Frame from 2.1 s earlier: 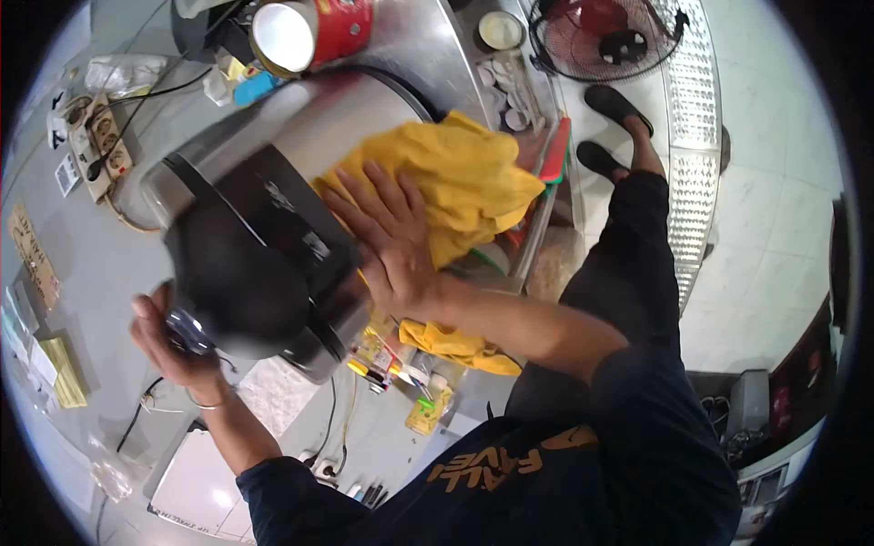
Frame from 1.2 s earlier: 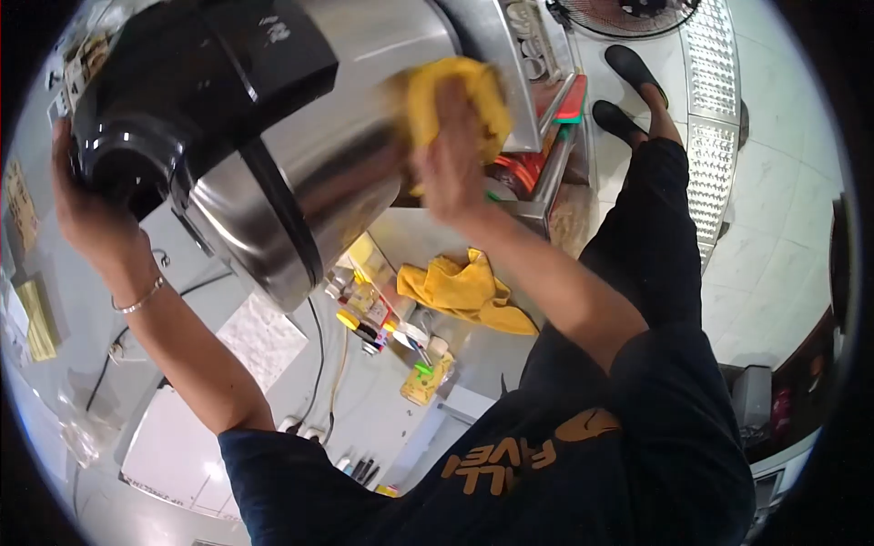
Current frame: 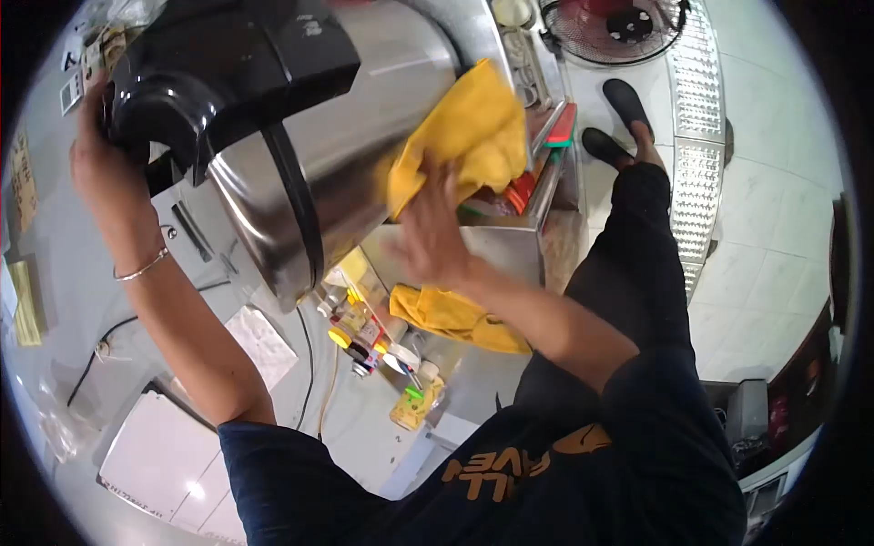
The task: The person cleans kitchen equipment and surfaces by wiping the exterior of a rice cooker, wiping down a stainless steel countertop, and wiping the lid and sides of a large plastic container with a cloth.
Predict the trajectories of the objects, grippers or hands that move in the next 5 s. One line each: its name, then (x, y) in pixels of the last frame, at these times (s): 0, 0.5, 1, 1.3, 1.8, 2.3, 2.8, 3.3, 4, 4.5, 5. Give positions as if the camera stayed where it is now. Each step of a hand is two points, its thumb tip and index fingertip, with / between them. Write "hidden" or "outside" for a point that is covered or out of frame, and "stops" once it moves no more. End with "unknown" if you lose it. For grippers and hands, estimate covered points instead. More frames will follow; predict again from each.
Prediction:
large stainless steel rice cooker: (300, 136) (326, 155) (311, 132) (311, 164) (309, 140) (308, 145) (265, 173) (161, 241) (238, 147) (278, 154) (291, 163)
yellow cloth: (464, 139) (419, 207) (384, 232) (455, 197) (467, 199) (474, 169) (540, 128) (612, 73) outside (434, 21) (458, 131)
left hand: (119, 128)/(100, 75) (116, 108)/(101, 64) (100, 52)/(105, 27) (108, 45)/(115, 22) (89, 45)/(115, 11) (117, 84)/(119, 42) (119, 108)/(149, 118) (212, 331)/(176, 321) (225, 263)/(229, 288) (248, 283)/(236, 315) (240, 290)/(229, 306)
right hand: (363, 254)/(363, 187) (346, 305)/(327, 259) (331, 285)/(327, 217) (352, 231)/(382, 180) (406, 197)/(426, 164) (438, 144)/(433, 134) (574, 82)/(543, 76) (630, 69)/(591, 44) outside (395, 72)/(357, 53) (442, 115)/(423, 111)

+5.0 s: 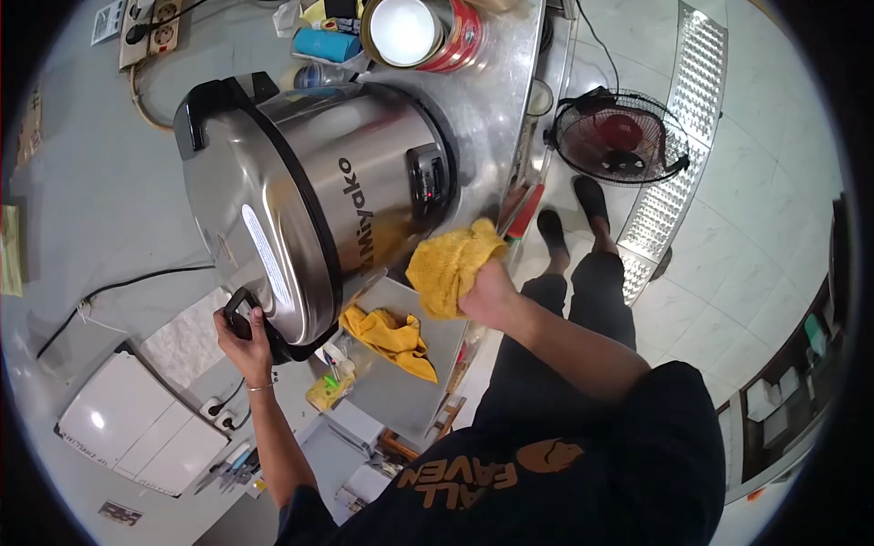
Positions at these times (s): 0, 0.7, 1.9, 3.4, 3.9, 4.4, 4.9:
large stainless steel rice cooker: (314, 212) (298, 208) (304, 220) (297, 223) (295, 204) (303, 199) (287, 194)
yellow cloth: (451, 266) (386, 104) (395, 119) (396, 99) (430, 203) (405, 241) (352, 337)
left hand: (253, 306)/(239, 315) (236, 305)/(222, 299) (222, 296)/(211, 288) (210, 281)/(212, 295) (208, 272)/(215, 274) (216, 279)/(210, 274) (233, 293)/(230, 288)
right hand: (446, 255)/(433, 235) (345, 161)/(335, 113) (365, 138)/(346, 99) (352, 115)/(339, 85) (362, 217)/(384, 156) (352, 237)/(369, 190) (311, 350)/(323, 331)

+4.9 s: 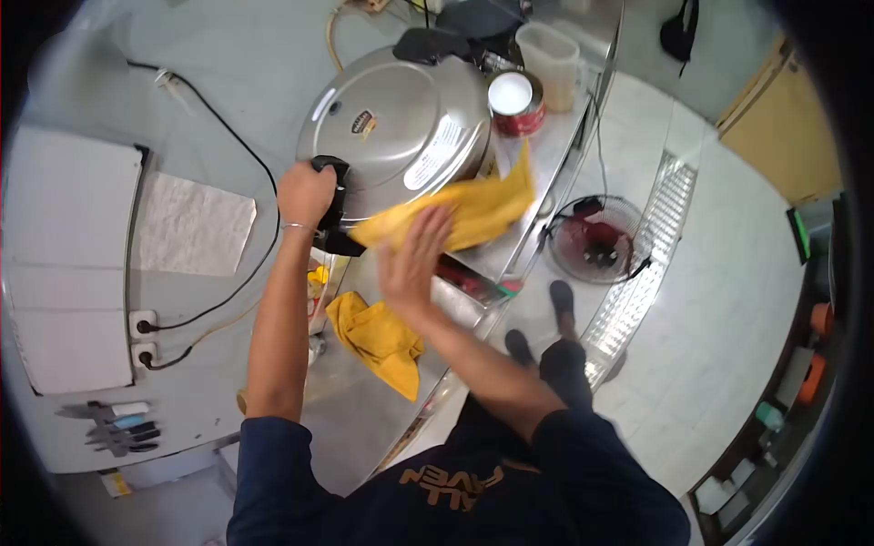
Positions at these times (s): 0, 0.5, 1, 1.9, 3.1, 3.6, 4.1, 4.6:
large stainless steel rice cooker: (399, 143) (410, 158) stops
yellow cloth: (457, 212) (515, 259) (640, 421) (700, 341) (469, 496) (505, 496) (504, 501) (482, 517)
yellow cloth: (376, 339) (378, 340) (435, 302) (419, 314) (380, 316) (407, 317) (408, 380) (362, 413)
left hand: (326, 168)/(312, 172) (383, 343)/(358, 327) (440, 325)/(406, 303) (457, 309)/(411, 312) (458, 490)/(458, 494) (493, 493)/(496, 499) (497, 495)/(502, 501) (473, 518)/(478, 519)
right hand: (393, 229)/(440, 195) (539, 267)/(540, 234) (635, 411)/(630, 405) (697, 343)/(697, 344) (362, 352)/(344, 334) (390, 349)/(371, 324) (408, 408)/(387, 398) (349, 442)/(335, 427)

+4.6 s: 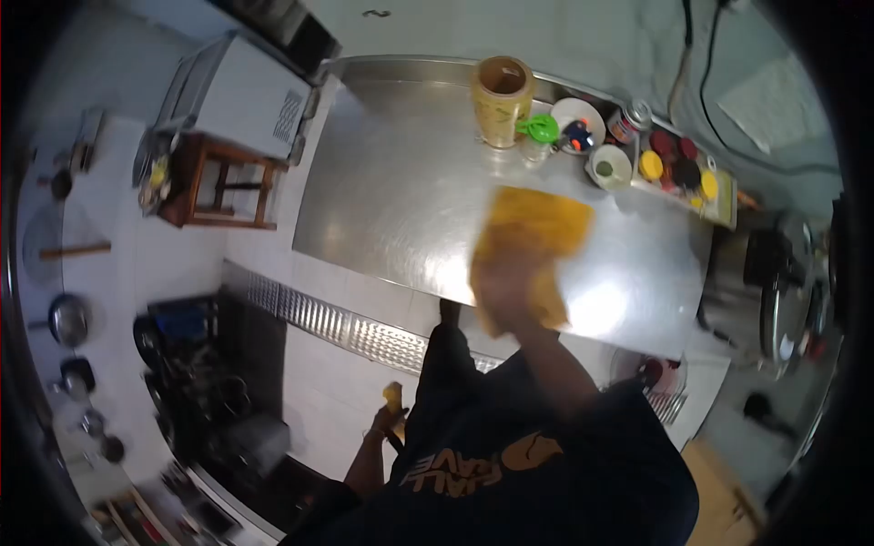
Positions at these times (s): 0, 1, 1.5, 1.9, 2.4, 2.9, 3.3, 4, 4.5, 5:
yellow cloth: (393, 405) (446, 312) (582, 336) (617, 256) stops
yellow cloth: (529, 255) (594, 310) (591, 436) (523, 489) (565, 458) (573, 437) (558, 471) (537, 518) (562, 480) (554, 528)
left hand: (402, 408)/(394, 407) (457, 339)/(458, 326) (606, 356)/(607, 343) (628, 281)/(645, 253) (547, 401)/(553, 390) (547, 380)/(551, 372) (583, 460)/(594, 455) (535, 517)/(544, 513) (563, 483)/(575, 473) (558, 533)/(566, 523)
right hand: (488, 259)/(503, 232) (578, 307)/(593, 290) (588, 436)/(586, 433) (523, 479)/(526, 486) (568, 451)/(574, 452) (575, 437)/(582, 433) (557, 474)/(559, 473) (540, 526)/(545, 518) outside/(513, 543) outside

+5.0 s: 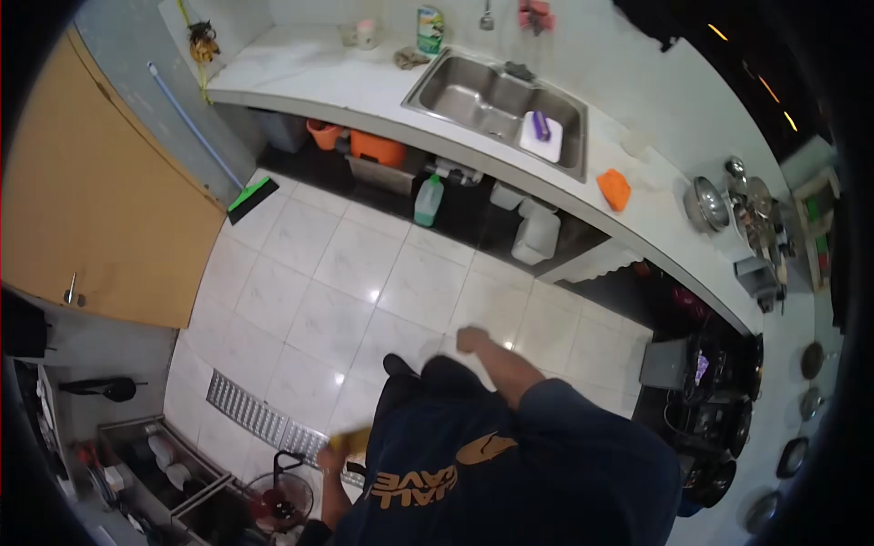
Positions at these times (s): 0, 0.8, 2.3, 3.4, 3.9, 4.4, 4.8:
yellow cloth: (350, 442) (389, 428) (538, 487) outside outside outside outside
orange plastic stool: (378, 147) hidden (355, 473) (442, 507) (450, 480) (442, 489) (435, 487)
left hand: (342, 441)/(334, 445) (380, 398)/(375, 419) (545, 479)/(549, 482) outside outside (478, 535)/(478, 531) outside
right hand: (459, 346)/(461, 342) (366, 171)/(371, 165) (378, 466)/(342, 472) (463, 513)/(433, 513) (434, 490)/(433, 484) (401, 486)/(399, 482) (371, 502)/(369, 498)

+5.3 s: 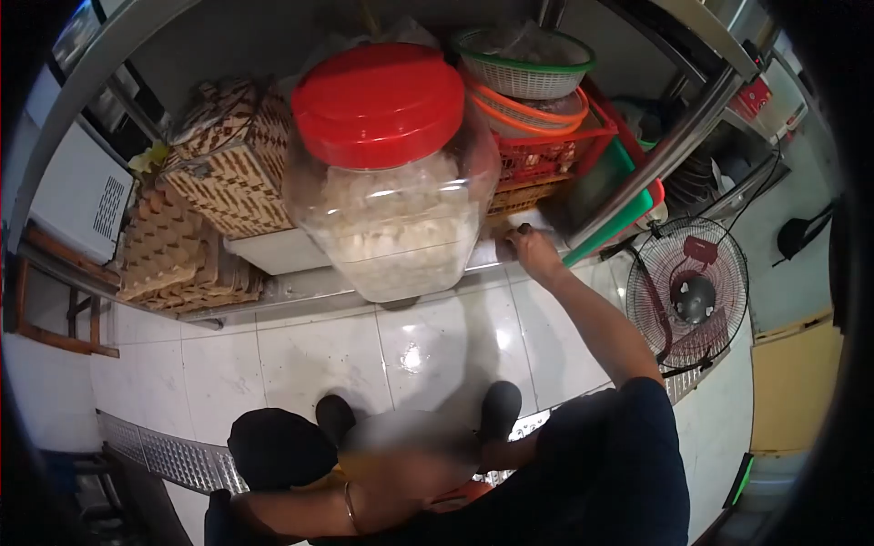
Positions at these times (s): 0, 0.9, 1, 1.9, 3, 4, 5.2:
yellow cloth: outside outside outside outside outside outside (517, 425)
yellow cloth: (325, 478) (331, 490) (330, 490) (338, 351) (358, 315) hidden hidden
large clear plastic container with red lid: (389, 177) (389, 177) (389, 177) (397, 186) (356, 223) (365, 221) (398, 216)
left hand: (436, 482)/(433, 472) (447, 516)/(431, 506) (443, 515)/(430, 507) (301, 335)/(288, 275) (323, 295)/(290, 235) unknown
right hand: (516, 243)/(512, 236) (601, 59)/(611, 47) (587, 39)/(600, 26) (489, 189)/(465, 202) (494, 210)/(468, 163) outside (499, 441)/(490, 385)

